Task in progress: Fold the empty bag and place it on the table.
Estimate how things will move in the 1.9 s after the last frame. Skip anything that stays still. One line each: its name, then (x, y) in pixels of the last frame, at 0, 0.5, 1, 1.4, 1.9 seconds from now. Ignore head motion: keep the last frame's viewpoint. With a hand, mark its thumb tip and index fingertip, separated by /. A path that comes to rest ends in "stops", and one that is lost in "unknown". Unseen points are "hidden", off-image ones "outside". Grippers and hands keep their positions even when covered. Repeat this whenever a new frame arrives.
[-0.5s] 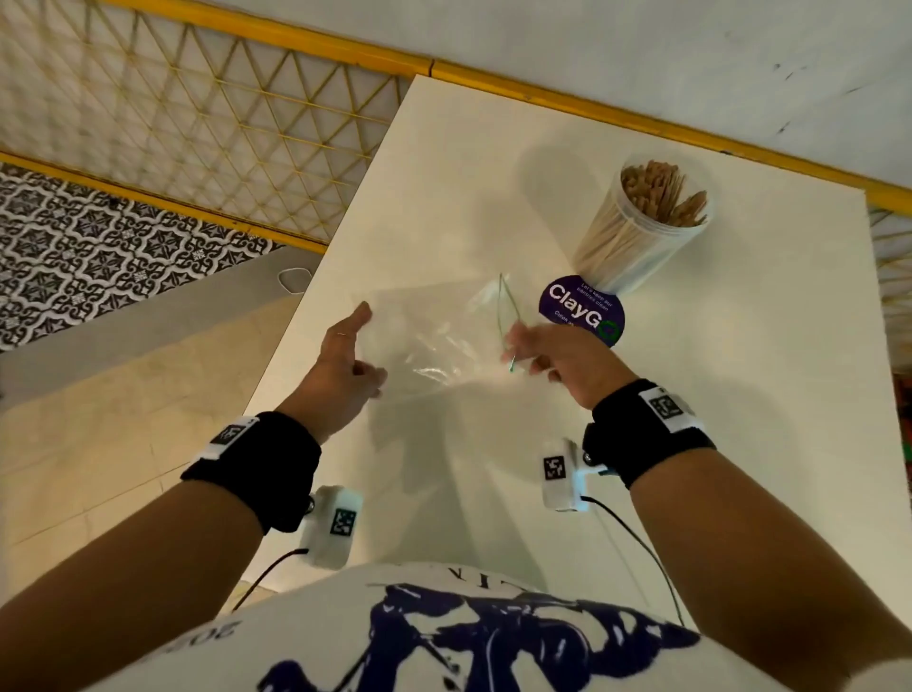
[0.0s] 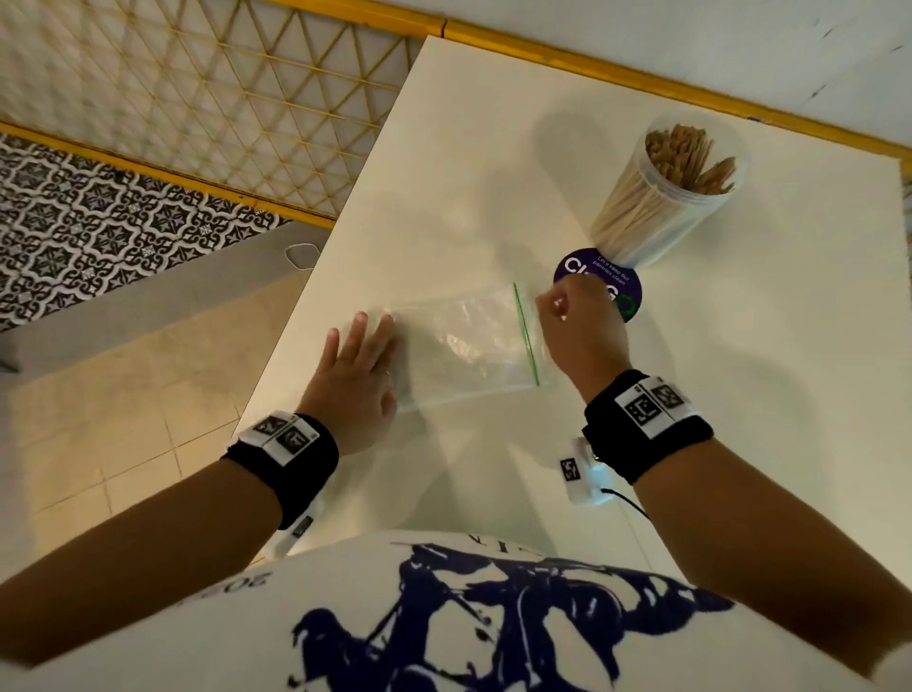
clear zip bag with green seal: (459, 347) (464, 389) (467, 389) (464, 387) (443, 237)
left hand: (391, 398)/(393, 337) (468, 349)/(493, 303) (478, 346)/(488, 296) (471, 349)/(443, 277) (432, 301)/(409, 252)
right hand: (540, 297)/(550, 304) (502, 359)/(511, 327) (509, 360)/(527, 334) (521, 371)/(550, 341) (468, 248)/(488, 232)

